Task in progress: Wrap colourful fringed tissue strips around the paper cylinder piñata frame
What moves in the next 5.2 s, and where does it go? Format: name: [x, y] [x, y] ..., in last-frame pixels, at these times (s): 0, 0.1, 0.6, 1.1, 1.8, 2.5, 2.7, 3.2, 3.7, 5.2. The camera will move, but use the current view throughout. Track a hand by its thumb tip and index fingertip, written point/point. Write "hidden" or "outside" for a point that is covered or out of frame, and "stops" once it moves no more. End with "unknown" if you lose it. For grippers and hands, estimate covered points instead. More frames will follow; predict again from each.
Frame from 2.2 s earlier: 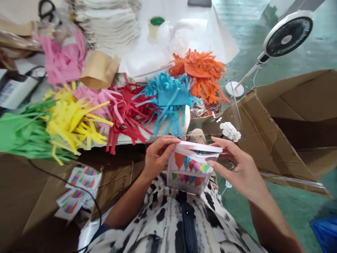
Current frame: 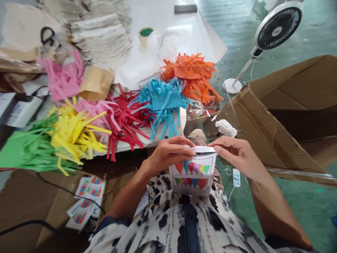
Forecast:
white printed garland box: [193, 172] [193, 172] [198, 171] [198, 171] [199, 173] [202, 173] [202, 172] [202, 172] [198, 170] [192, 169]
left hand: [191, 160]/[197, 156] [193, 159]/[198, 155] [200, 155]/[205, 154] [200, 155]/[205, 154] [199, 160]/[205, 158] [205, 157]/[208, 156] [204, 155]/[208, 151] [205, 157]/[210, 153] [207, 153]/[215, 152] [210, 149]/[214, 153]
right hand: [213, 147]/[208, 148] [215, 149]/[209, 149] [219, 148]/[215, 151] [224, 152]/[215, 148] [231, 159]/[222, 154] [234, 161]/[226, 156] [231, 162]/[224, 153] [221, 161]/[220, 159] [218, 160]/[214, 157] [207, 157]/[204, 140]

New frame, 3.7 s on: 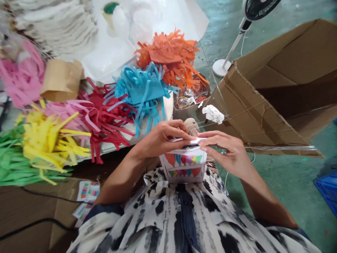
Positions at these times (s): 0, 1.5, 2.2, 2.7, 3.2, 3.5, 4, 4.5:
white printed garland box: [184, 162] [178, 162] [179, 163] [180, 163] [178, 162] [179, 164] stops
left hand: [191, 144]/[199, 141] [193, 139]/[199, 143] [197, 141]/[198, 136] [194, 140]/[198, 135] [191, 140]/[202, 138] [197, 136]/[203, 137] [194, 144]/[200, 140] [198, 142]/[200, 139]
right hand: [204, 149]/[199, 147] [194, 147]/[190, 130] [196, 146]/[191, 135] [196, 146]/[193, 133] [196, 145]/[192, 136] [197, 143]/[191, 134] [195, 148]/[192, 139] [195, 148]/[192, 140]

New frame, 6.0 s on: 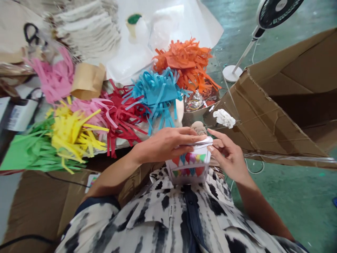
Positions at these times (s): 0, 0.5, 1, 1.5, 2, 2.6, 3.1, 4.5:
white printed garland box: [190, 163] [188, 164] [190, 160] [194, 162] [191, 163] [195, 162] [193, 161] [196, 161]
left hand: [192, 150]/[208, 140] [193, 146]/[208, 141] [195, 147]/[209, 138] [212, 151]/[217, 143] [199, 152]/[206, 152] [194, 152]/[202, 152] [196, 152]/[204, 144] [195, 148]/[205, 146]
right hand: [208, 149]/[206, 132] [208, 147]/[205, 137] [210, 145]/[210, 132] [212, 155]/[214, 134] [204, 153]/[202, 135] [203, 154]/[200, 134] [201, 157]/[196, 145] [204, 153]/[200, 147]

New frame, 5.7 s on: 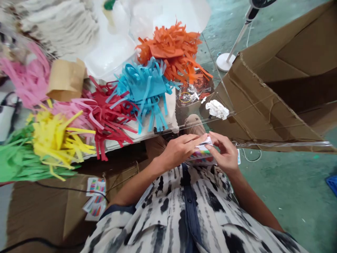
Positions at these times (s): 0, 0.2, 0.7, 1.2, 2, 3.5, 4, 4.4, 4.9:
white printed garland box: [201, 152] [203, 154] [204, 153] [199, 158] [186, 173] [166, 174] [152, 171] [159, 164] [145, 160]
left hand: [196, 148]/[206, 137] [197, 149]/[208, 138] [195, 153]/[201, 142] [197, 159]/[198, 142] [186, 161]/[182, 142] [163, 170]/[163, 146] [150, 145]/[153, 132] [150, 144]/[156, 129] [131, 136]/[140, 124]
right hand: [207, 146]/[207, 136] [209, 147]/[207, 142] [219, 147]/[220, 143] [220, 150]/[223, 146] [206, 146]/[202, 140] [182, 152]/[174, 147] [171, 135]/[162, 131] [171, 133]/[164, 129] [156, 127]/[150, 124]

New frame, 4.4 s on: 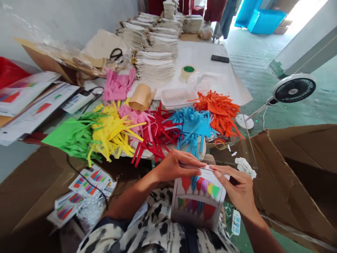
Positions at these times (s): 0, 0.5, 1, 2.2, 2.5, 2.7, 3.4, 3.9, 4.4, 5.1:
white printed garland box: [198, 197] [188, 187] [184, 185] [174, 148] [182, 150] [179, 162] stops
glossy tan sticker sheet: [142, 97] [142, 97] [142, 97] [170, 66] [256, 103] [245, 164] [213, 181] [217, 164] [222, 164] [215, 167]
left hand: [202, 177]/[207, 166] [191, 164]/[196, 157] [184, 162]/[189, 155] [183, 118]/[185, 110] [180, 113]/[183, 108] [178, 107]/[184, 100] [220, 158]/[211, 155] [214, 139]/[206, 139] [219, 141]/[219, 135] [217, 132]/[211, 139]
right hand: [214, 173]/[210, 168] [204, 163]/[200, 158] [210, 152]/[201, 149] [190, 49]/[185, 45] [303, 85]/[318, 73] [268, 140]/[272, 133] [245, 177]/[238, 163] [270, 162]/[264, 150] [281, 160]/[276, 156] [268, 157]/[258, 154]

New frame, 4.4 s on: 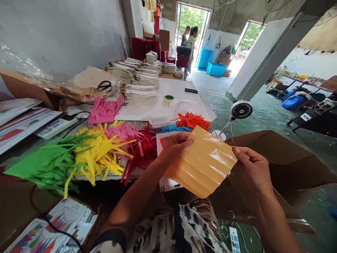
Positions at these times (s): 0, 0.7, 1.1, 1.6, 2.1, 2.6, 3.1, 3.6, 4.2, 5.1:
glossy tan sticker sheet: [203, 162] [199, 165] [199, 177] [209, 183] [209, 184] [207, 183] [207, 179] [208, 174] [208, 173] [212, 186]
left hand: [196, 141]/[197, 139] [195, 136]/[192, 143] [203, 147]/[196, 154] [209, 164]/[204, 166] [210, 167]/[211, 169] [209, 168]/[210, 173] [209, 169]/[195, 175] [205, 169]/[205, 175] [211, 165]/[205, 173] [207, 172]/[206, 176]
right hand: [234, 148]/[232, 148] [227, 149]/[223, 150] [227, 157]/[218, 163] [217, 165]/[215, 171] [213, 170]/[211, 163] [215, 166]/[211, 168] [209, 168]/[209, 163] [212, 166]/[209, 166] [208, 170]/[208, 165] [213, 168]/[208, 168]

